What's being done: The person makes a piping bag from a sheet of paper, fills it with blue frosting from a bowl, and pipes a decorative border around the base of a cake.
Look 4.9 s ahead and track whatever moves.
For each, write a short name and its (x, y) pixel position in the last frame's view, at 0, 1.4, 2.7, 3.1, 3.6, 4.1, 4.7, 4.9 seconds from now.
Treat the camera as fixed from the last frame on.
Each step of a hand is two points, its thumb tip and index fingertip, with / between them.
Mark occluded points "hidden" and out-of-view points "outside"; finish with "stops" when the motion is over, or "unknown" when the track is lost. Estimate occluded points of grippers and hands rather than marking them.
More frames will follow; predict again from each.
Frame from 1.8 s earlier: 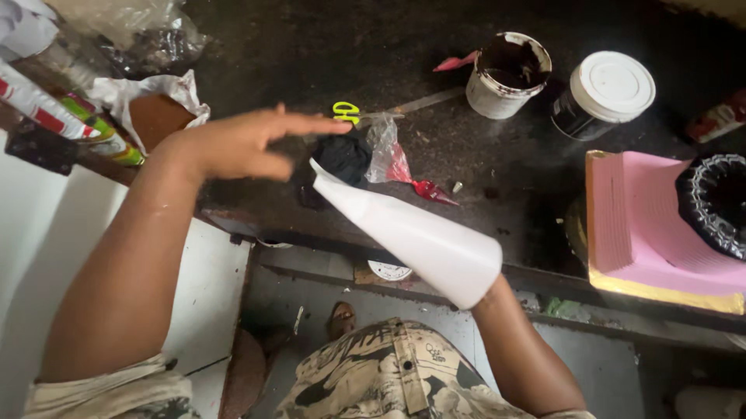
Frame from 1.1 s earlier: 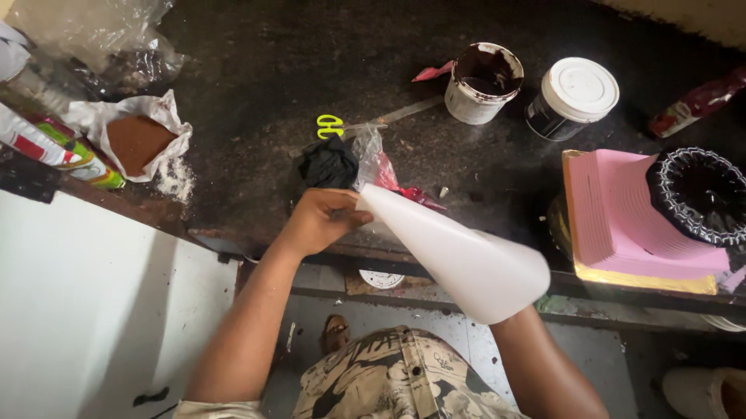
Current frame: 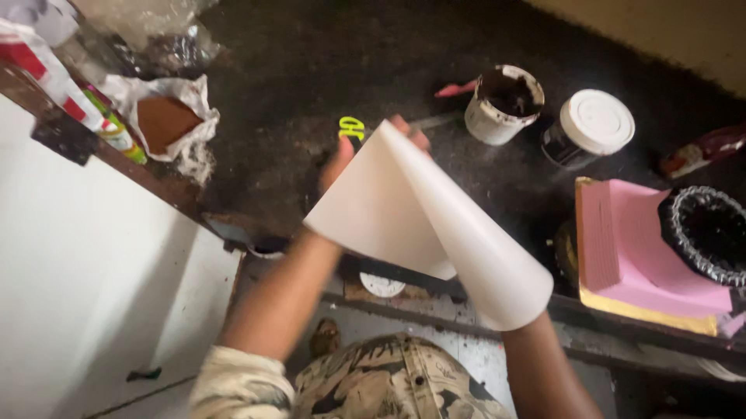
left hand: (342, 138)/(402, 117) (380, 188)/(367, 185) (323, 155)/(326, 159) (408, 176)/(412, 182) (664, 374)/(657, 361) outside outside outside
right hand: (471, 264)/(466, 227) (398, 279)/(394, 259) (466, 185)/(465, 173) (447, 273)/(445, 243) outside outside outside outside

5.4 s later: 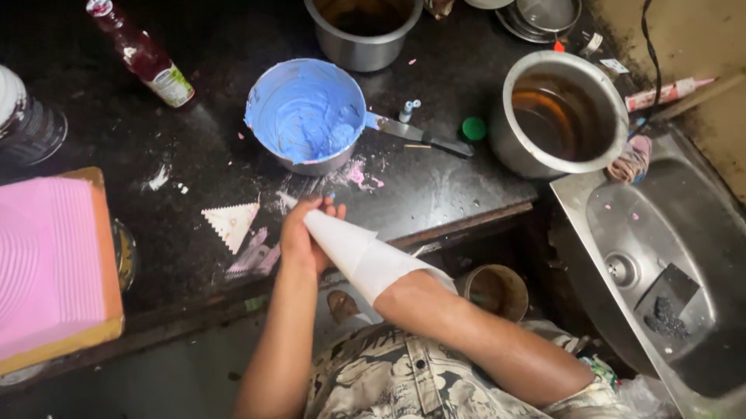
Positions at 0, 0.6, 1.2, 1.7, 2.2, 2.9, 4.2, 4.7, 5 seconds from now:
black-handled metal spatula: (414, 133) (414, 133) (434, 137) (454, 100) (331, 119) (349, 142) (337, 257) (327, 321) (385, 262)
left hand: (316, 203)/(316, 203) (343, 187)/(343, 189) (269, 213)/(280, 223) (274, 211)/(274, 206) (285, 181)/(277, 169) (277, 179)/(272, 163) (322, 293)/(242, 327) (303, 318)/(279, 317) (262, 368)/(229, 374)
right hand: (358, 293)/(337, 251) (413, 258)/(389, 247) (472, 153)/(474, 144) (503, 124)/(497, 107) (354, 98)/(338, 112) (375, 148)/(354, 136) (358, 253)/(344, 245) (359, 305)/(338, 292) (438, 228)/(415, 214)

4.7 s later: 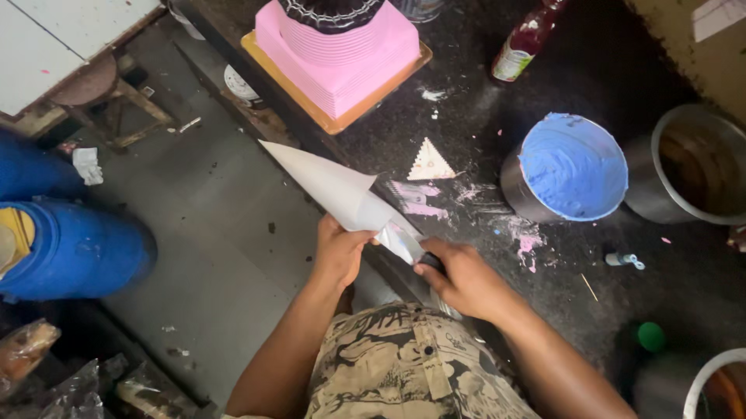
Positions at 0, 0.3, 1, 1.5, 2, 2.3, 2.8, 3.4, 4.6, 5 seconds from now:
black-handled metal spatula: (402, 242) (460, 275) (570, 199) stops
left hand: (375, 230)/(369, 210) (324, 214)/(311, 192) (389, 242)/(393, 239) (353, 315)/(285, 278) (183, 348)/(74, 335) outside outside outside (74, 43)/(152, 38) (103, 79)/(129, 116)
right hand: (416, 267)/(415, 246) (511, 312)/(508, 288) (403, 264)/(406, 214) (332, 266)/(317, 260) (115, 348)/(117, 340) outside outside outside outside (89, 79)/(102, 42)

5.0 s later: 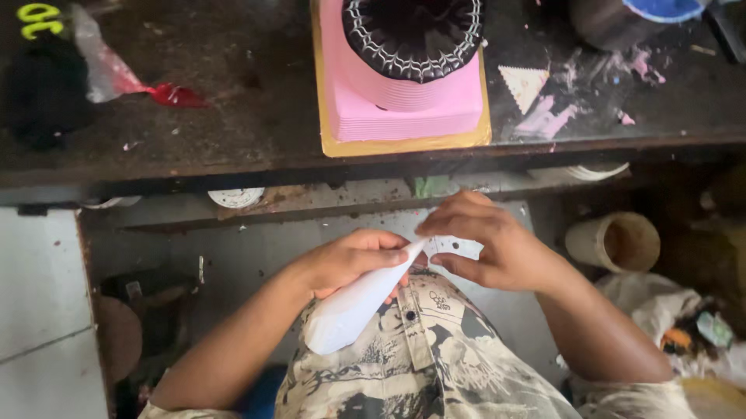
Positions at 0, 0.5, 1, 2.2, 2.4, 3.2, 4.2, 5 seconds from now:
left hand: (401, 261)/(419, 267) (418, 270)/(414, 268) (421, 276)/(411, 266) (431, 264)/(434, 251) (436, 266)/(435, 261) (441, 290)/(450, 265) (436, 300)/(427, 293) (436, 293)/(434, 282)
right hand: (442, 265)/(425, 235) (438, 251)/(432, 243) (435, 255)/(438, 261) (469, 265)/(459, 222) (465, 275)/(455, 251) (467, 281)/(462, 253) (459, 295)/(461, 289) (461, 294)/(457, 281)

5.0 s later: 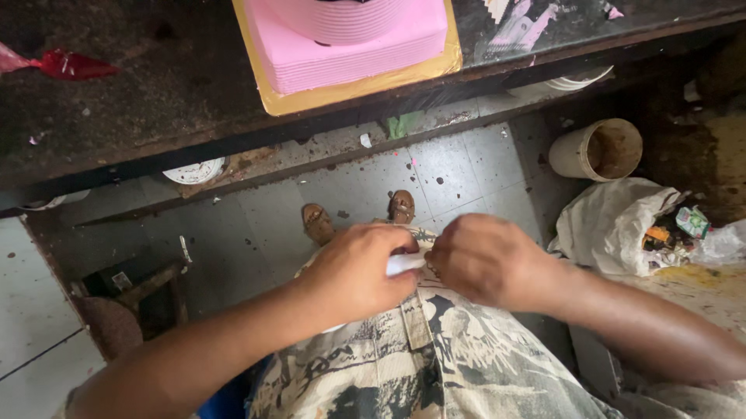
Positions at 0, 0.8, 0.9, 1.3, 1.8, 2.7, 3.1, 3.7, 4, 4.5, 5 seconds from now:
left hand: (412, 273)/(410, 259) (424, 294)/(419, 277) (427, 296)/(423, 275) (428, 304)/(421, 280) (413, 308)/(412, 283) (515, 270)/(518, 268) (665, 269)/(655, 275) (698, 201)/(689, 208) (730, 132)/(721, 142) (667, 135)/(675, 149) (561, 139)/(573, 130)
right hand: (440, 271)/(435, 258) (447, 289)/(441, 276) (440, 287)/(439, 275) (441, 279)/(440, 284) (438, 252)/(435, 248) (561, 299)/(573, 288) (693, 285)/(689, 279) (707, 266)/(689, 259) outside outside (660, 158)/(638, 146)

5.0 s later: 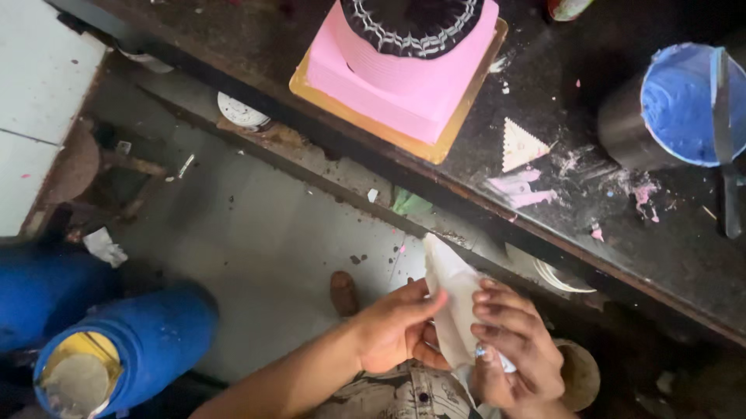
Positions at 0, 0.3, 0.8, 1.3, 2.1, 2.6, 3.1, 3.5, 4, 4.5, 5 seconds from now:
left hand: (431, 284)/(463, 291) (415, 236)/(429, 236) (360, 156)/(376, 158) (315, 131)/(337, 120) (336, 165)/(344, 123) (337, 168)/(353, 132) (337, 146)/(339, 113) (342, 148)/(344, 115) (349, 164)/(362, 134) (355, 172)/(373, 154) (363, 182)/(383, 165)
right hand: (470, 348)/(465, 327) (405, 305)/(416, 270) (370, 221)/(374, 207) (368, 202)/(375, 211) (369, 189)/(377, 198) (369, 179)/(376, 187) (373, 188)/(380, 196) (374, 192)/(382, 201) (385, 206)/(391, 217) (385, 215)/(391, 223) (389, 219)/(394, 230)

